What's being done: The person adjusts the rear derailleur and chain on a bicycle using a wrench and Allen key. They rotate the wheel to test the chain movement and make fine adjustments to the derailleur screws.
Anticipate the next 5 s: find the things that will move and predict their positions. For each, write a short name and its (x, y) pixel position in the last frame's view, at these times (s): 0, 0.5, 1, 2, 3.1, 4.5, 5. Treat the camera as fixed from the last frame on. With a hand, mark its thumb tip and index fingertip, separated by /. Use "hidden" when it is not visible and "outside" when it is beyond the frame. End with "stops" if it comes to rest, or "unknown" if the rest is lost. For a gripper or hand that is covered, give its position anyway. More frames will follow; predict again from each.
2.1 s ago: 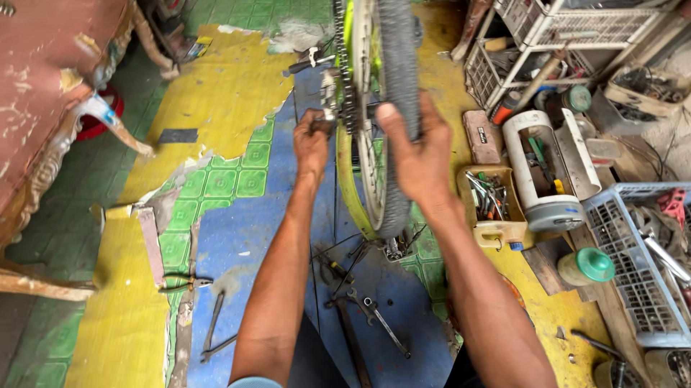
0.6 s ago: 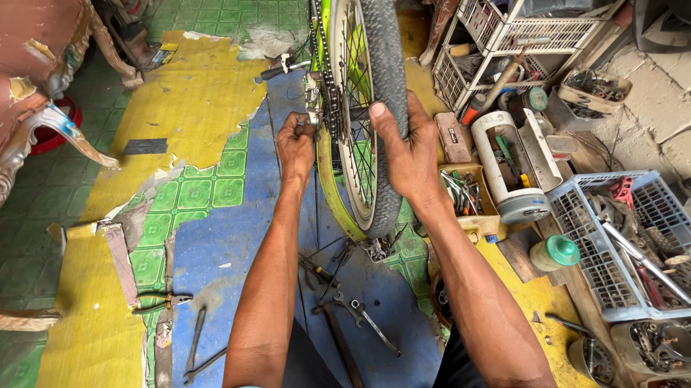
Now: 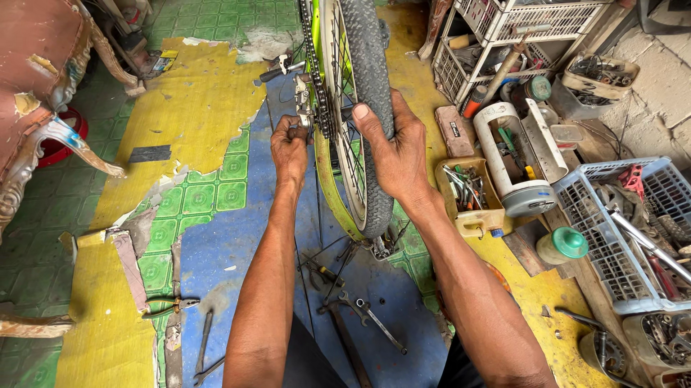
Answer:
bicycle rear wheel with knobby tire: (358, 111) (360, 112) (357, 111) (339, 117) (349, 113) (356, 118) (354, 151)
left hand: (304, 126)/(307, 124) (303, 130)/(308, 125) (302, 126)/(307, 122) (302, 125)/(302, 120) (303, 126)/(307, 122) (301, 119)/(302, 117) (267, 176)/(263, 178)
right hand: (359, 109)/(363, 99) (359, 110)/(363, 98) (359, 109)/(362, 100) (356, 108)/(356, 114) (358, 109)/(357, 109) (360, 110)/(368, 93) (395, 123)/(390, 118)

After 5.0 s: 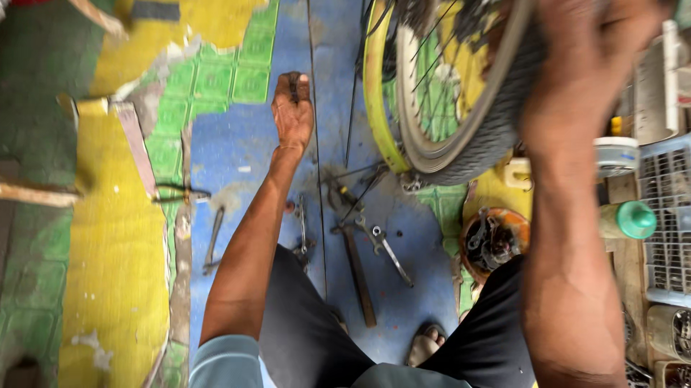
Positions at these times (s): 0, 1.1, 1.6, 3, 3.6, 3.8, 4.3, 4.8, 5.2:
bicycle rear wheel with knobby tire: (475, 54) hidden hidden (452, 9) (429, 6) (425, 6) (431, 13) (431, 8) (434, 4)
dark steel wrench: (222, 265) (222, 265) (235, 244) (349, 23) (363, 21) (362, 19) (366, 10) (362, 6) (357, 11)
left hand: (306, 70)/(300, 71) (197, 216)/(197, 212) (229, 254)/(226, 235) (358, 40)/(357, 25) (368, 32)/(370, 15) (368, 32)/(370, 15) (363, 27)/(365, 17) stops

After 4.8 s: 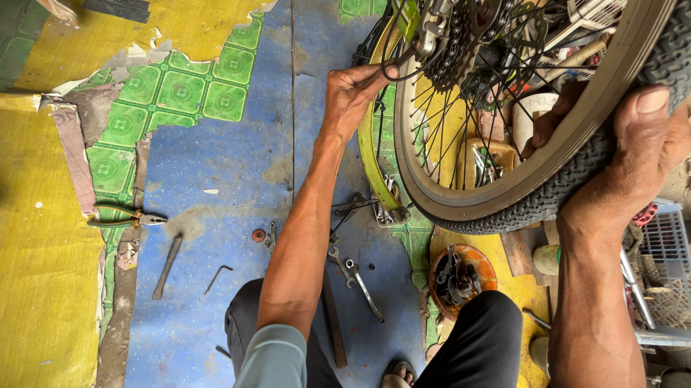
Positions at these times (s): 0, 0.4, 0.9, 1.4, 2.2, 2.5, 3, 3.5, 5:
bicycle rear wheel with knobby tire: (520, 88) (530, 87) (591, 85) (621, 84) (605, 76) (607, 78) (614, 76) (618, 80) (612, 91)
dark steel wrench: (402, 59) (398, 63) (411, 71) (421, 76) (410, 76) (407, 66) (414, 62) (418, 78) (414, 81)
left hand: (391, 73)/(392, 64) (396, 74)/(395, 63) (404, 81)/(404, 72) (414, 84)/(413, 93) (402, 93)/(402, 85) (402, 77)/(403, 61) (406, 82)/(411, 65) (409, 92)/(411, 88) (407, 100)/(410, 91)
right hand: (643, 117)/(589, 113) (647, 111)/(598, 104) (662, 100)/(610, 103) (664, 104)/(623, 103) (668, 103)/(619, 106) (665, 100)/(620, 97) (666, 103)/(624, 97) (659, 107)/(625, 92) (662, 113)/(622, 91)

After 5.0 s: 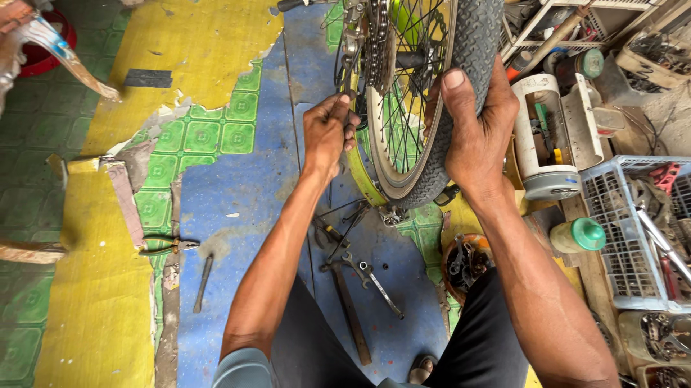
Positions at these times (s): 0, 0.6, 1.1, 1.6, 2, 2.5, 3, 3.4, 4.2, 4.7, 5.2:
bicycle rear wheel with knobby tire: (430, 67) (429, 63) (429, 62) (430, 59) (432, 59) (430, 59) (437, 59) (438, 58) (445, 60) (437, 57) (437, 57)
dark steel wrench: (347, 88) (342, 76) (341, 73) (344, 73) (344, 76) (344, 77) (345, 90) (347, 90) (345, 80) (353, 81) (357, 86)
left hand: (346, 105)/(351, 97) (345, 85)/(346, 72) (344, 81)/(345, 64) (345, 87)/(344, 66) (346, 85)/(347, 67) (345, 88)/(346, 74) (344, 99)/(351, 99) (348, 103)/(354, 101) (349, 87)/(350, 76) (357, 89)/(356, 75) (359, 95)/(361, 85)
right hand: (454, 75)/(448, 65) (453, 74)/(447, 66) (454, 75)/(448, 67) (453, 82)/(447, 74) (454, 81)/(448, 75) (453, 80)/(447, 71) (455, 81)/(450, 81) (449, 97)/(446, 89) (454, 102)/(449, 96) (480, 81)/(486, 55) (468, 63)/(459, 55)

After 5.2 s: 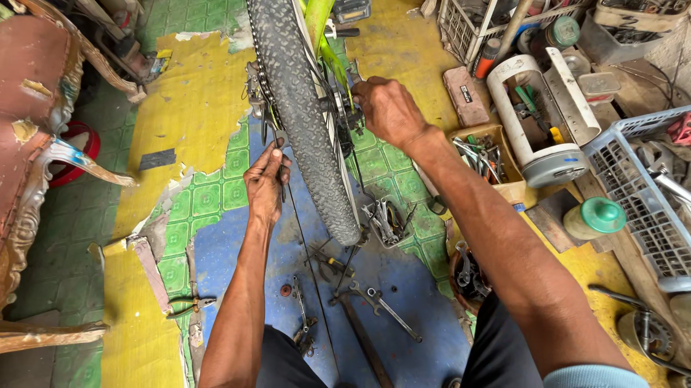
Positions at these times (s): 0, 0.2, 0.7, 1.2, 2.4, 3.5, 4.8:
dark steel wrench: (276, 142) (275, 141) (257, 141) (231, 149) (227, 155) (227, 151) (262, 200)
left hand: (279, 150)/(283, 139) (279, 151)/(284, 143) (274, 155)/(277, 153) (270, 152)/(268, 137) (269, 154)/(275, 144) (266, 157)/(273, 149) (282, 200)/(283, 200)
right hand: (365, 97)/(355, 92) (363, 98)/(356, 93) (365, 101)/(361, 98) (363, 114)/(371, 107) (364, 121)/(366, 109) (358, 121)/(365, 112) (359, 116)/(368, 113)

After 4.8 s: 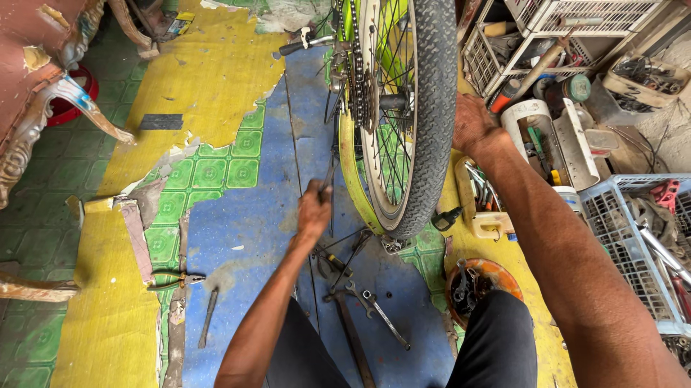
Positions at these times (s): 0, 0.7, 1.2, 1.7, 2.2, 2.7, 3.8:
dark steel wrench: (327, 179) (284, 247) (300, 270) stops
left hand: (328, 184)/(327, 185) (285, 245)/(283, 238) (302, 83)/(311, 87) (344, 61)/(343, 74) (342, 79)/(343, 83) (345, 78)/(347, 82) (383, 89)/(351, 58)
right hand: (430, 119)/(436, 118) (432, 122)/(440, 118) (433, 120)/(436, 116) (432, 113)/(438, 110) (432, 116)/(435, 118) (434, 123)/(440, 119) (441, 114)/(439, 102)

